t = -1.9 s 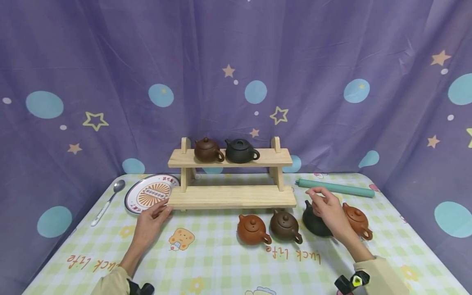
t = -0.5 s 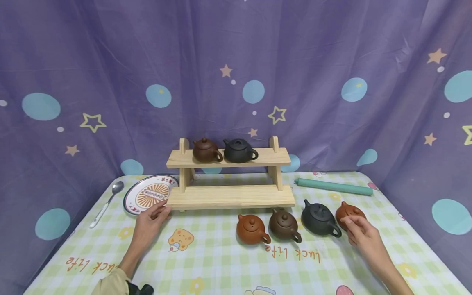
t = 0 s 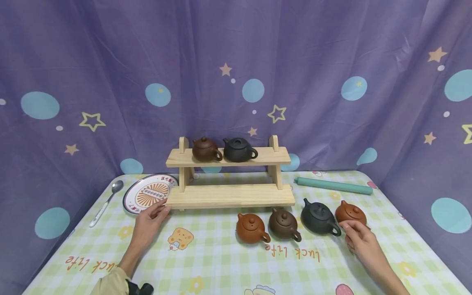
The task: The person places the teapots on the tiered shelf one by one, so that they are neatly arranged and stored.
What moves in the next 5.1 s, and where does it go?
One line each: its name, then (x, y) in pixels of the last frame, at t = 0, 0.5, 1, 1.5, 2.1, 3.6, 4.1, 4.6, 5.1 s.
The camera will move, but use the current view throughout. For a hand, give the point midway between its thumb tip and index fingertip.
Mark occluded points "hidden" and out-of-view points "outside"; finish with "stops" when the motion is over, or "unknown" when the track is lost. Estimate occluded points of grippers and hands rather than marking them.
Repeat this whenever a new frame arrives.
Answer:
black clay teapot: (318, 217) (318, 217) (318, 217) (317, 217) (317, 217) (317, 214) (315, 206) (312, 198) (305, 189)
right hand: (336, 223) (333, 225) (328, 226) (327, 228) (328, 228) (331, 222) (330, 215) (327, 207) (320, 199)

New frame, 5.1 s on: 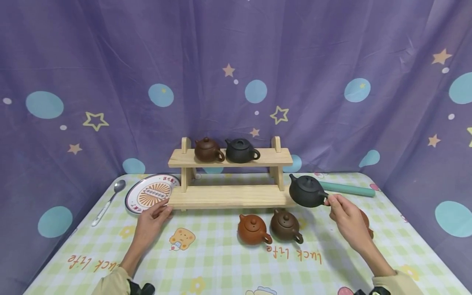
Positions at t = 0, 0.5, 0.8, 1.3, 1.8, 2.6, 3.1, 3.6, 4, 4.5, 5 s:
black clay teapot: (307, 191) (299, 182) (295, 177) (290, 169) (285, 162) (277, 155) (274, 154) (272, 152) stops
right hand: (322, 200) (314, 191) (309, 185) (303, 176) (297, 168) (287, 160) (284, 159) (281, 158) (279, 156) stops

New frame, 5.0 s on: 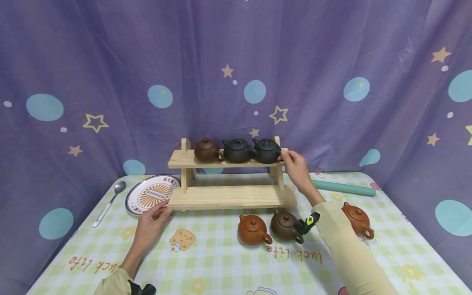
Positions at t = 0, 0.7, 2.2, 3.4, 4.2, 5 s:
right hand: (275, 155) (276, 155) (295, 196) (297, 231) (293, 234) (290, 236)

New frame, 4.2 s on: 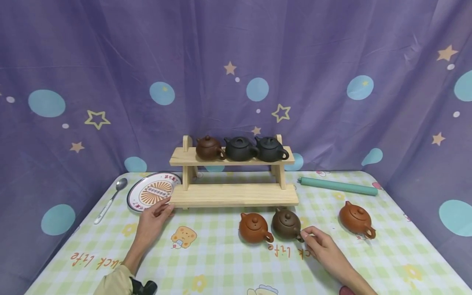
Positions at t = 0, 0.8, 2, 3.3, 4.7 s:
dark brown clay teapot: (286, 225) (286, 224) (288, 216) (266, 194) (233, 185)
right hand: (294, 233) (292, 235) (301, 222) (278, 199) (244, 186)

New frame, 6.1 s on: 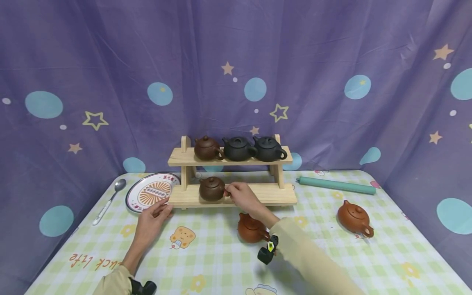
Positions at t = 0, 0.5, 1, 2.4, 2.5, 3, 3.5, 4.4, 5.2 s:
right hand: (219, 190) (216, 190) (214, 191) (231, 194) (235, 195) (252, 208) (265, 221) (261, 237) (259, 237)

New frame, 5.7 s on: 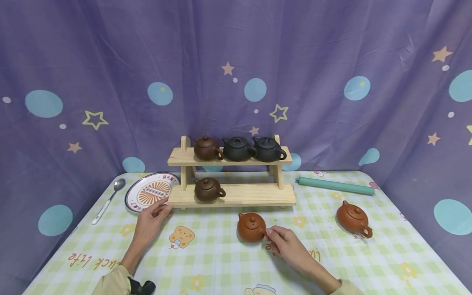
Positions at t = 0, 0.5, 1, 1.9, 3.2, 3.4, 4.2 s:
round orange clay teapot: (251, 227) (250, 229) (251, 224) (253, 208) (243, 191) stops
right hand: (259, 234) (260, 234) (261, 227) (264, 212) (253, 194) stops

